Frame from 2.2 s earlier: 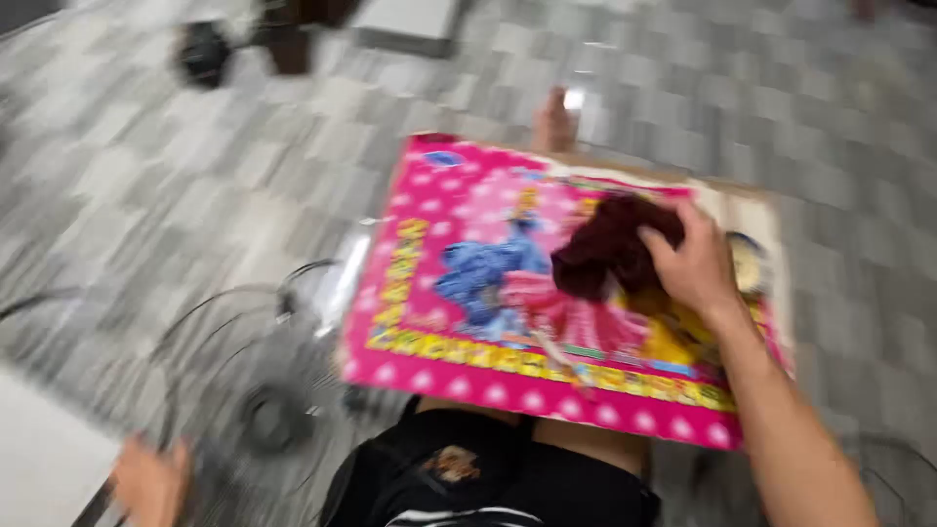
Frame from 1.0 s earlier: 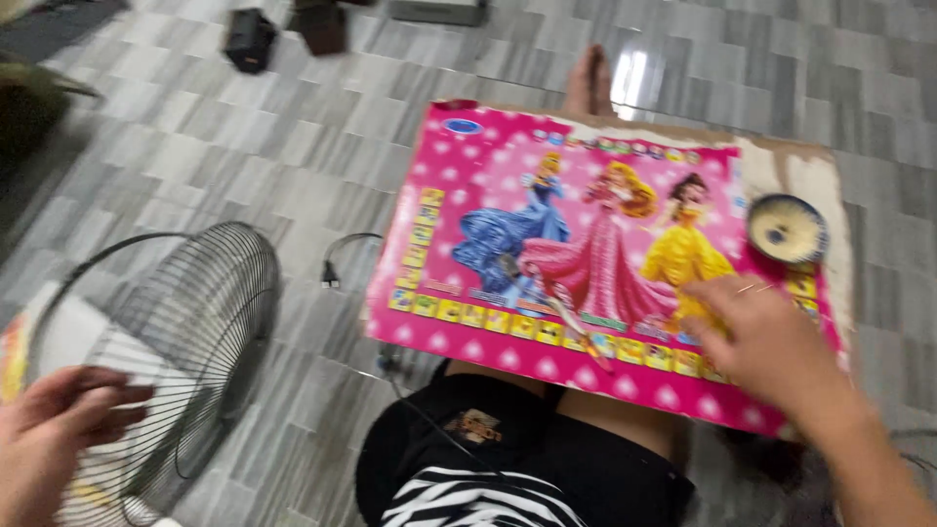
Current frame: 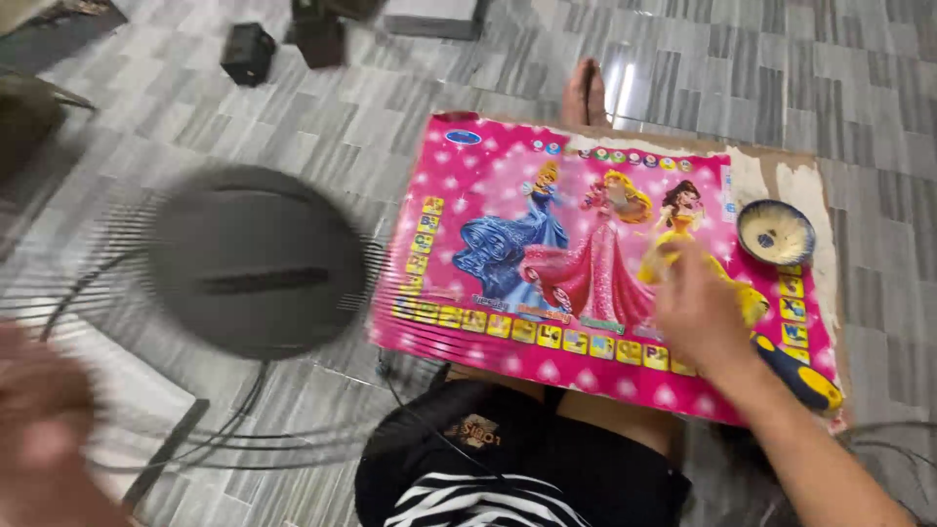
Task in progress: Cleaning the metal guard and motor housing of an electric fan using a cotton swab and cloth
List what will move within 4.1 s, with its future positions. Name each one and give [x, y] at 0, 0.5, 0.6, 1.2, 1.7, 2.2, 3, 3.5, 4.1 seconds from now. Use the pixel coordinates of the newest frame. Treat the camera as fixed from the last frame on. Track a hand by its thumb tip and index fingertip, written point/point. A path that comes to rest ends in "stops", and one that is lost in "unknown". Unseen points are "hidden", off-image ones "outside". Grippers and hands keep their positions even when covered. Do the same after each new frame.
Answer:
black wire fan guard with grey SENKO hub: [403, 364] [516, 352] [515, 364] [516, 366] [519, 358] [521, 353] [514, 359] [476, 291] [473, 307]
white toothbrush: [671, 263] [615, 312] [597, 333] [666, 311] [585, 371] [656, 313] [663, 314] [574, 333] [643, 306]
right hand: [674, 287]/[664, 254] [654, 352]/[638, 307] [650, 376]/[626, 332] [702, 379]/[672, 325] [652, 426]/[619, 371] [684, 388]/[664, 333] [702, 381]/[688, 326] [648, 399]/[617, 335] [664, 372]/[650, 318]

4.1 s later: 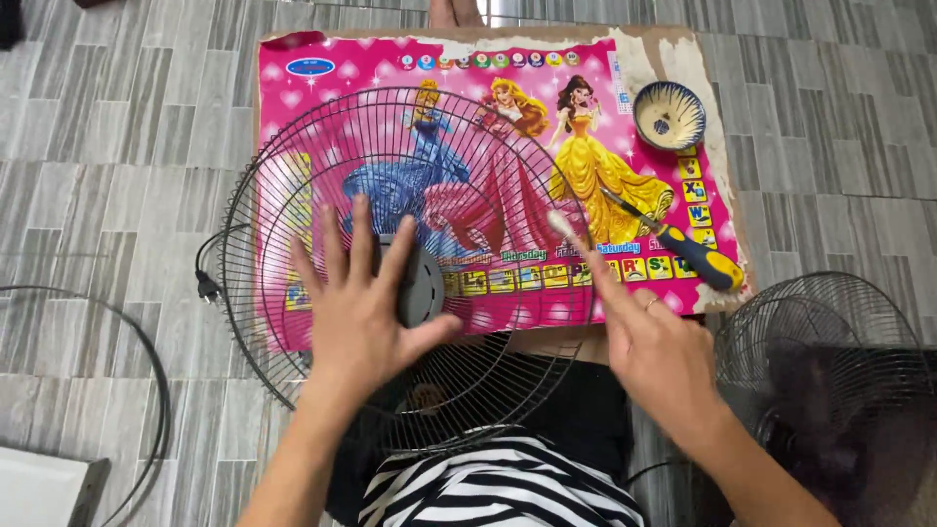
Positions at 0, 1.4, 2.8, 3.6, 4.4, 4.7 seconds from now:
black wire fan guard with grey SENKO hub: [398, 278] [410, 281] [403, 324] [437, 333] stops
white toothbrush: [578, 243] [500, 334] [551, 335] [509, 326] [536, 268] [527, 269]
left hand: [466, 319]/[408, 217] [438, 278]/[419, 220] [229, 240]/[232, 233] [281, 397]/[299, 380] [324, 416]/[341, 400] [331, 417]/[348, 401]
right hand: [608, 312]/[586, 259] [579, 358]/[519, 328] [637, 333]/[575, 306] [584, 341]/[537, 300] [595, 321]/[545, 279] [590, 322]/[539, 281]

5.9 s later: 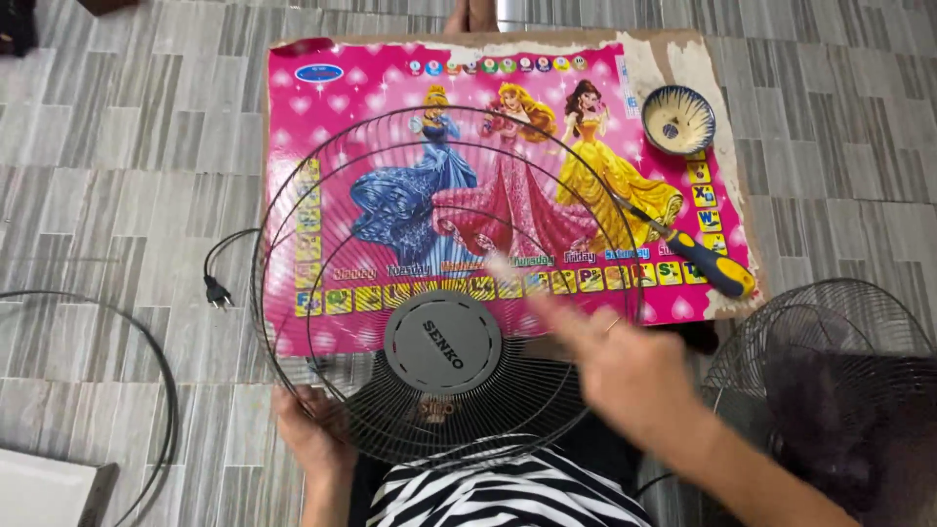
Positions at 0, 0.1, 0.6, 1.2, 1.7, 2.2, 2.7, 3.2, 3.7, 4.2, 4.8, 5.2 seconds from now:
black wire fan guard with grey SENKO hub: [442, 340] [440, 337] [438, 334] [441, 332] [439, 337] [440, 346] [442, 359] [398, 345] [415, 334] [457, 323] [471, 337] [475, 336]
white toothbrush: [520, 284] [496, 326] [521, 274] [506, 290] [551, 254] [507, 317] [527, 306] [500, 347] [550, 292] [490, 316] [495, 328] [496, 329]
left hand: [274, 390]/[304, 403] [281, 399]/[311, 408] [286, 404]/[316, 406] [466, 389]/[388, 325] [461, 391]/[384, 329] [461, 396]/[383, 337] [458, 396]/[383, 345] [416, 391]/[339, 350] [308, 368]/[238, 354] [340, 371]/[273, 351] [354, 395]/[292, 361] [353, 396]/[298, 363]
right hand: [596, 338]/[543, 288] [577, 359]/[519, 317] [583, 319]/[540, 280] [581, 330]/[534, 281] [607, 324]/[558, 279] [585, 367]/[538, 322] [599, 357]/[560, 305] [585, 389]/[529, 355] [615, 353]/[574, 309] [574, 350]/[523, 307] [575, 364]/[527, 323] [585, 364]/[531, 328]

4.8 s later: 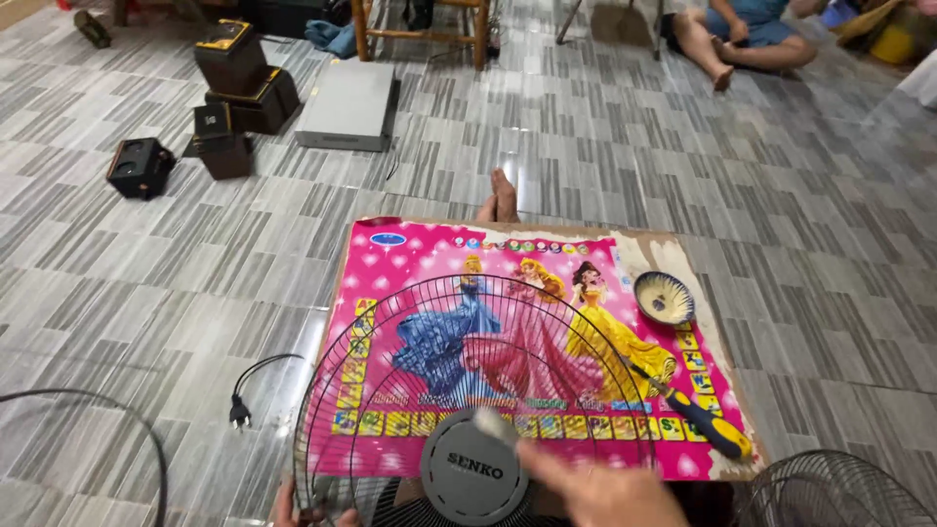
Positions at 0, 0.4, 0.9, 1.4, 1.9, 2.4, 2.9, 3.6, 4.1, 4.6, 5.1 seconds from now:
black wire fan guard with grey SENKO hub: [474, 464] [478, 465] [464, 452] [462, 453] [461, 461] [463, 449] [458, 454] [427, 461] [458, 455] stops
white toothbrush: [507, 436] [508, 436] [527, 403] [540, 393] [516, 434] [548, 396] [509, 428] [507, 463] [513, 431] [524, 442] [572, 396]
left hand: [352, 517]/[297, 474] [349, 522]/[299, 478] [353, 506]/[292, 477] [359, 508]/[300, 479] [353, 518]/[306, 488] outside/[327, 515] outside [306, 432]/[268, 404] [310, 504]/[324, 515] [310, 506]/[325, 503] [320, 524]/outside
right hand: [578, 479]/[535, 431] [587, 476]/[539, 435] [585, 453]/[548, 407] [595, 454]/[554, 408] [582, 481]/[549, 431] [594, 464]/[556, 413] [578, 471]/[544, 419] [563, 526]/[521, 474] [579, 482]/[533, 433] [589, 479]/[557, 431] [617, 475]/[586, 420]

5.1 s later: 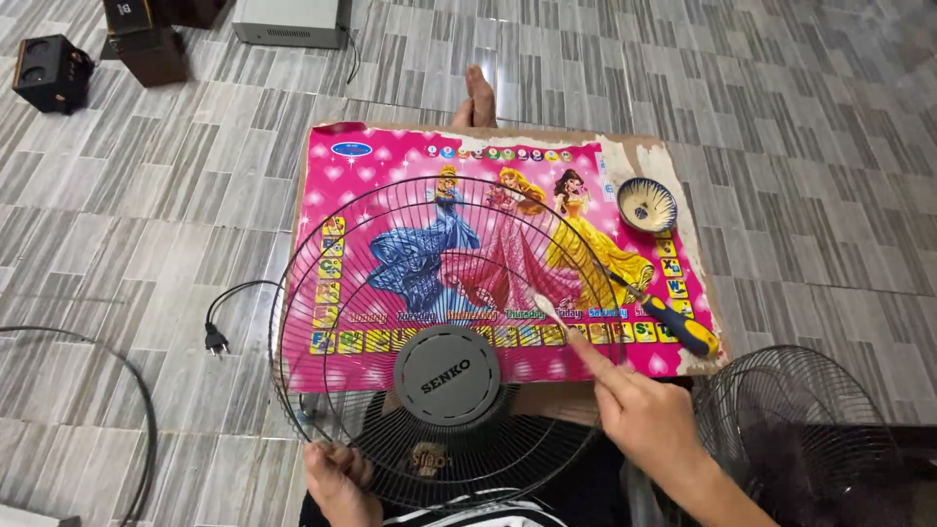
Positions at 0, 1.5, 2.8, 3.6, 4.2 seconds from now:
black wire fan guard with grey SENKO hub: [445, 376] [426, 377] [412, 361] [403, 364] [412, 359]
white toothbrush: [556, 318] [485, 361] [492, 346] [458, 363] [455, 375]
left hand: [308, 448]/[331, 457] [300, 449]/[315, 447] [280, 398]/[262, 400] [303, 437]/[292, 427] [322, 436]/[300, 426]
right hand: [599, 391]/[570, 341] [552, 399]/[518, 356] [555, 399]/[522, 352] [530, 404]/[488, 365] [526, 410]/[487, 361]

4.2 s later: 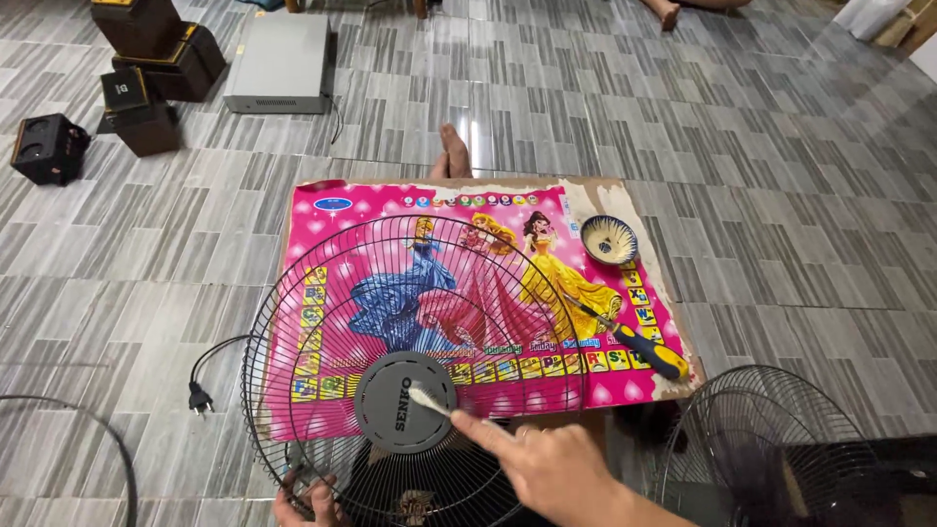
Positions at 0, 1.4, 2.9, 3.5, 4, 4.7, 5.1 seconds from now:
black wire fan guard with grey SENKO hub: [404, 403] [425, 385] [415, 416] [414, 407] [412, 417] [407, 421] [411, 427]
white toothbrush: [439, 407] [471, 378] [471, 376] [446, 377] [442, 363] [463, 297] [474, 340]
left hand: [315, 486]/[293, 478] [344, 526]/[356, 506] [286, 489]/[288, 479] [291, 482]/[293, 472] [286, 488]/[291, 475] [282, 498]/[283, 489] [284, 500]/[284, 489]
right hand: [510, 438]/[468, 391] [531, 437]/[495, 390] [533, 404]/[495, 374] [527, 415]/[475, 370] [515, 390]/[469, 351] [511, 341]/[484, 302] [531, 377]/[505, 329]

